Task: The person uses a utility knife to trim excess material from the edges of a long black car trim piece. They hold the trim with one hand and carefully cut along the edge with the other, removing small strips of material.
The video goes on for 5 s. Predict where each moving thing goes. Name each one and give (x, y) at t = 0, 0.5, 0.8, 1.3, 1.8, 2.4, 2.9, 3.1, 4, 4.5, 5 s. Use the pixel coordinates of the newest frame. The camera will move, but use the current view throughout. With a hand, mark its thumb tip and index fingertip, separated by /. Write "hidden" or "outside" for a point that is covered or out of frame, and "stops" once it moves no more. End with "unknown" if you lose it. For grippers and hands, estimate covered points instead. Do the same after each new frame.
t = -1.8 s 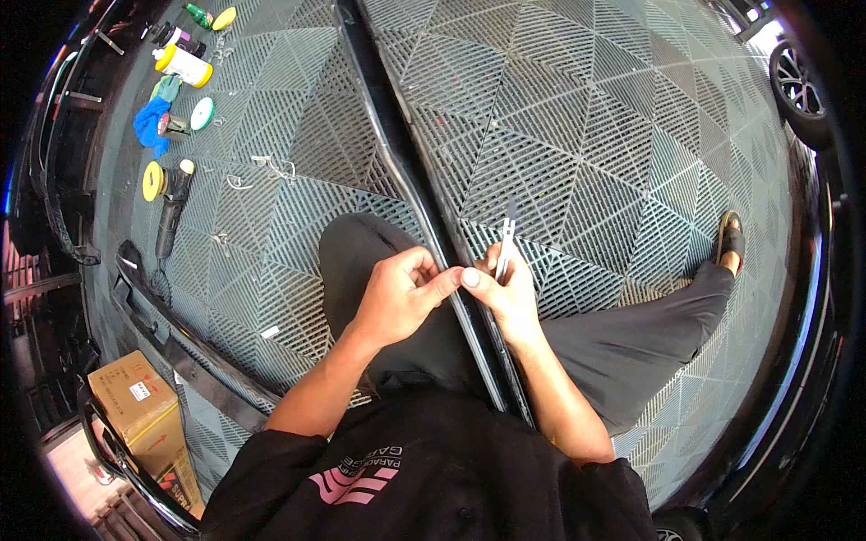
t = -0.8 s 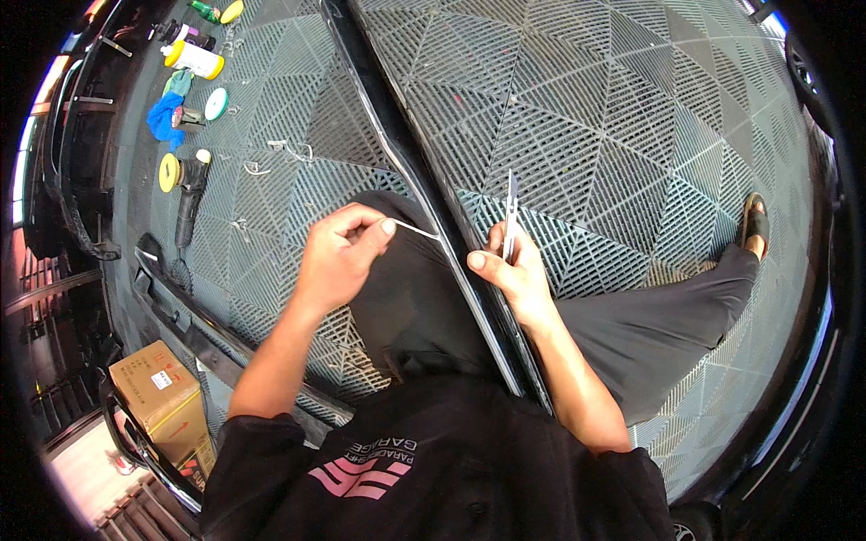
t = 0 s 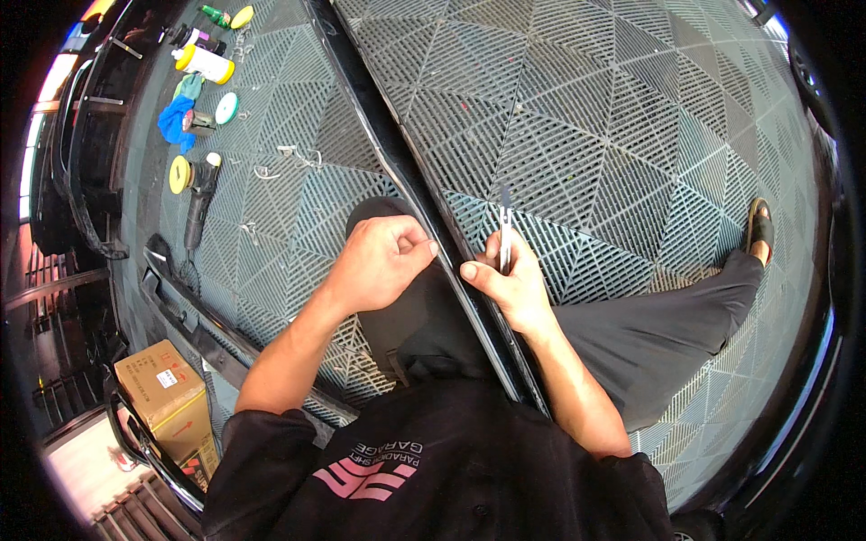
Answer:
long black car trim piece: (424, 203) (434, 192) (433, 196) (443, 186) (426, 187) (418, 188) (428, 187) (422, 187) (439, 195) (452, 172) (425, 147)
silver utility knife: (505, 235) (513, 227) (517, 226) (523, 223) (512, 236) (502, 235) (511, 236) (504, 237) (509, 223) (523, 204) (483, 148)
thin white strip of material: (434, 248) (357, 181) (326, 165) (285, 144) hidden hidden (374, 168) (390, 140) hidden hidden hidden
left hand: (428, 245)/(416, 251) (280, 158)/(281, 174) (416, 179)/(398, 190) (283, 124)/(278, 138) (409, 160)/(394, 181) (381, 160)/(366, 166) (365, 150)/(372, 159) (389, 147)/(376, 167) (423, 225)/(413, 229) (279, 164)/(273, 176) (263, 135)/(267, 143)
right hand: (461, 267)/(496, 264) (470, 261)/(502, 256) (471, 258)/(507, 258) (480, 258)/(507, 255) (470, 264)/(502, 260) (460, 264)/(490, 259) (471, 264)/(496, 257) (463, 268)/(489, 257) (472, 250)/(487, 237) (490, 236)/(490, 221) (454, 176)/(454, 175)

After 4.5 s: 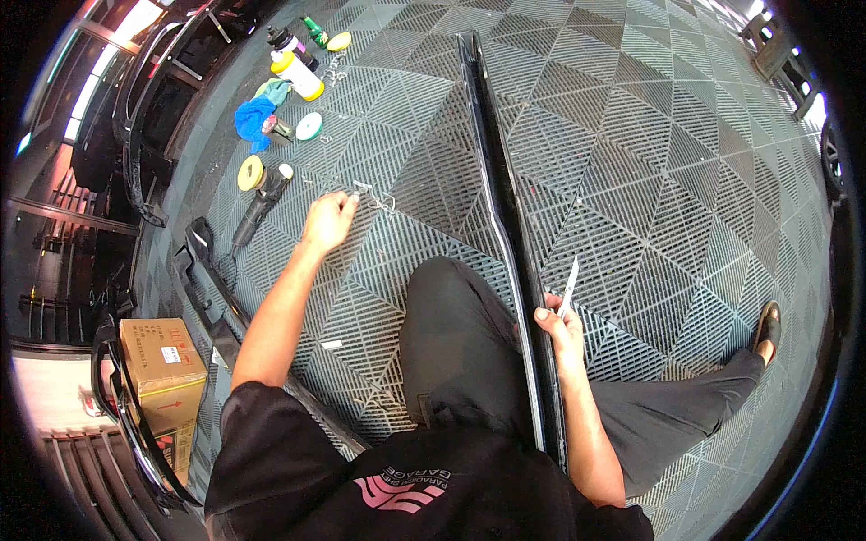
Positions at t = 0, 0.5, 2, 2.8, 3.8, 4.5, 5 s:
long black car trim piece: (516, 252) (497, 225) (496, 214) (507, 199) stops
silver utility knife: (568, 289) (545, 236) (565, 224) (522, 243) (516, 238) (510, 242) (513, 249)
left hand: (357, 202)/(347, 210) (348, 170)/(346, 178) (458, 165)/(491, 173) (482, 162)/(504, 178) (480, 160)/(498, 182) (484, 163)/(499, 173) (487, 165)/(499, 168)
right hand: (537, 312)/(537, 300) (518, 256)/(515, 254) (561, 240)/(555, 244) (536, 260)/(537, 246) (532, 257)/(527, 241) (524, 264)/(519, 247) (529, 272)/(522, 256)

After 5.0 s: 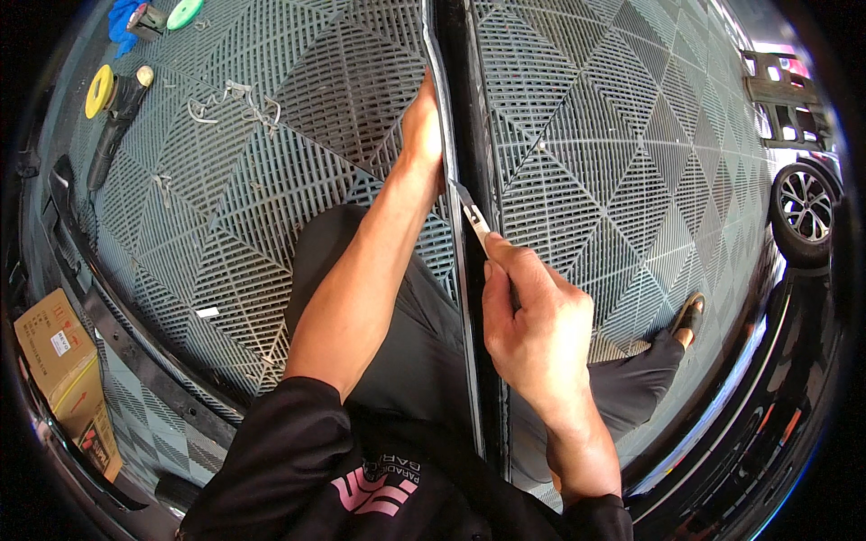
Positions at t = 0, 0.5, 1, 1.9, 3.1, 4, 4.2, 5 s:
long black car trim piece: (468, 124) (468, 126) (467, 124) (468, 127) (463, 136) (463, 148) (465, 152) (464, 162)
silver utility knife: (482, 230) (478, 241) (479, 259) (480, 286) (482, 349) (483, 383) (484, 390) (484, 414)
left hand: (446, 75)/(462, 83) (449, 77)/(464, 81) (450, 80)/(462, 81) (449, 75)/(466, 84) (439, 73)/(461, 95) (444, 71)/(465, 96) (446, 70)/(468, 97) (443, 69)/(465, 103)
right hand: (501, 272)/(496, 247) (494, 286)/(492, 261) (491, 304)/(491, 279) (491, 330)/(491, 303) (490, 392)/(494, 361) (496, 420)/(495, 399) (496, 425)/(495, 404) (495, 448)/(494, 429)

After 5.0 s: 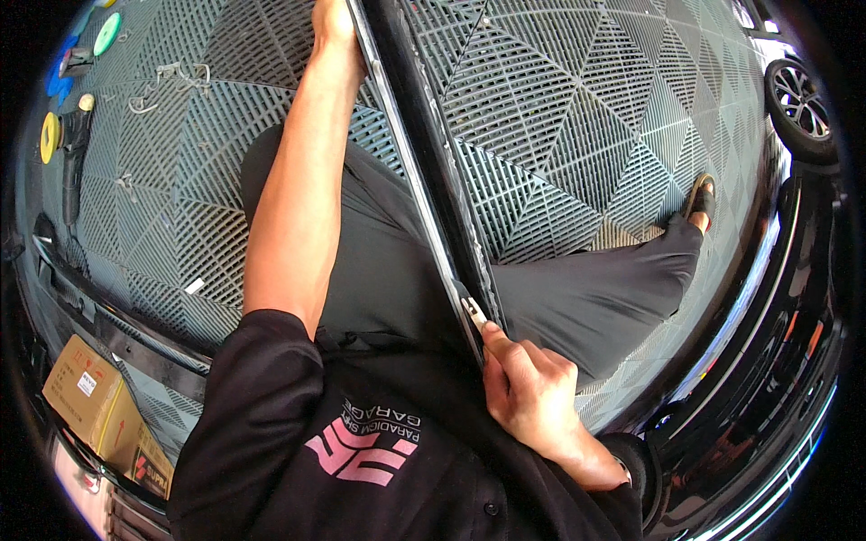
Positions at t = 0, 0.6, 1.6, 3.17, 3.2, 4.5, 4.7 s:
long black car trim piece: (394, 47) (395, 55) (366, 57) (328, 104) (332, 104) (367, 72) (350, 60)
silver utility knife: (478, 316) (484, 341) (550, 274) (502, 270) (505, 269) (521, 257) (515, 259)
thin white strip of material: hidden hidden hidden (391, 280) (383, 273) (313, 165) (268, 159)
left hand: outside outside outside (372, 292)/(365, 299) (354, 280)/(351, 292) (236, 152)/(228, 170) (130, 103)/(141, 149)
right hand: (500, 358)/(491, 332) (502, 379)/(497, 355) (494, 311)/(514, 243) (441, 319)/(438, 251) (443, 318)/(440, 251) (458, 305)/(454, 238) (453, 308)/(448, 242)

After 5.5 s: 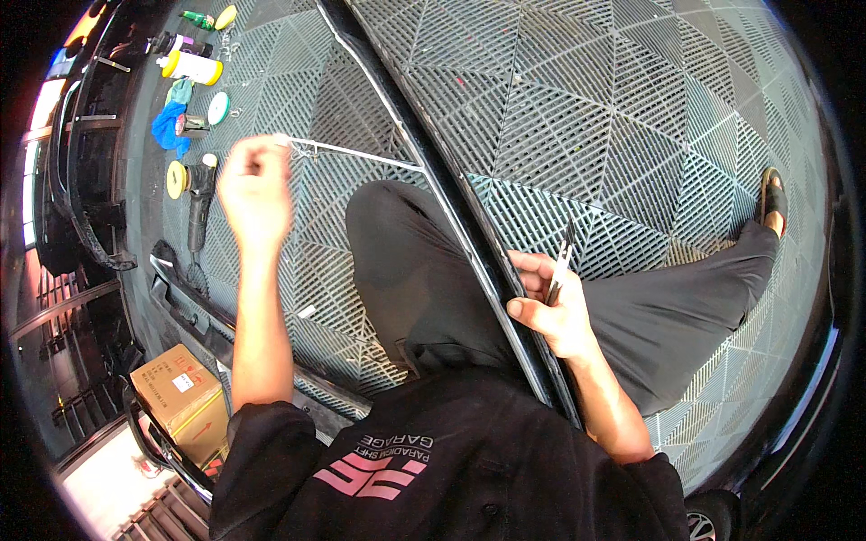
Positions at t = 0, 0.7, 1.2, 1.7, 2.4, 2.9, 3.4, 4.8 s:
long black car trim piece: (410, 127) (404, 129) (417, 117) (412, 114) (407, 94) (398, 102) (391, 73) (439, 44)
silver utility knife: (562, 268) (555, 270) (567, 265) (560, 263) (547, 231) (537, 231) (523, 178) (527, 149)
thin white strip of material: (345, 150) (394, 152) (267, 121) (225, 158) hidden hidden (283, 184) (283, 184)
left hand: (286, 138)/(287, 140) (378, 151)/(373, 153) (260, 117)/(264, 115) (262, 155)/(257, 145) (275, 154)/(270, 143) (272, 159)/(268, 154) (270, 171)/(265, 164) (420, 46)/(450, 73)
right hand: (507, 308)/(508, 255) (504, 311)/(505, 258) (517, 304)/(517, 254) (514, 298)/(514, 253) (500, 267)/(496, 230) (499, 272)/(493, 236) (473, 214)/(468, 193) (529, 160)/(532, 139)

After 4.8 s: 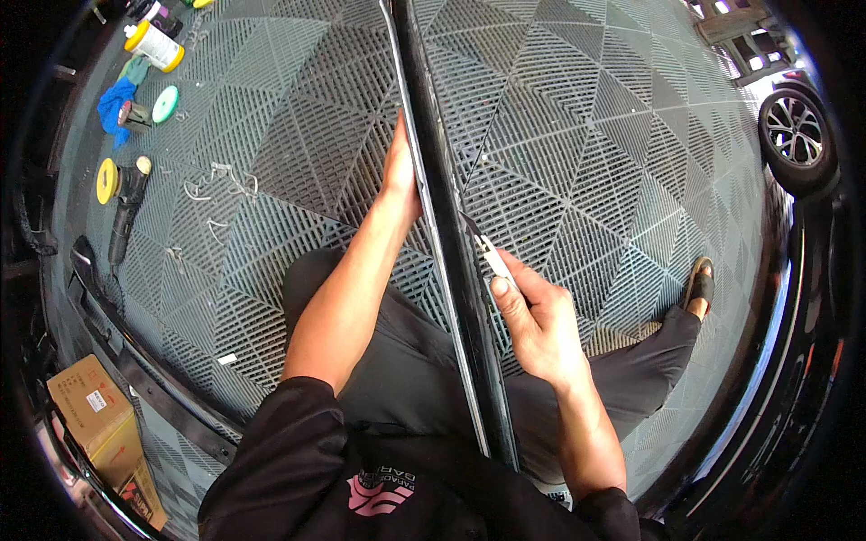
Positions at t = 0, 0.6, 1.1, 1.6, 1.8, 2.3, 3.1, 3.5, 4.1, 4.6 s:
silver utility knife: (497, 264) (464, 252) (458, 249) (455, 247) (453, 248) (449, 255) (448, 265) (451, 260) (449, 277) (453, 293)
left hand: (401, 104)/(425, 145) (395, 99)/(429, 132) (397, 98)/(432, 129) (402, 99)/(427, 131) (401, 100)/(423, 133) (401, 98)/(423, 129) (404, 99)/(424, 121) (404, 98)/(425, 113) (401, 100)/(425, 121) (401, 99)/(425, 124)
right hand: (498, 281)/(501, 251) (484, 281)/(483, 260) (478, 278)/(476, 252) (476, 273)/(469, 248) (475, 276)/(467, 253) (468, 287)/(459, 257) (464, 295)/(458, 269) (467, 286)/(464, 264) (466, 308)/(461, 285) (468, 325)/(464, 300)

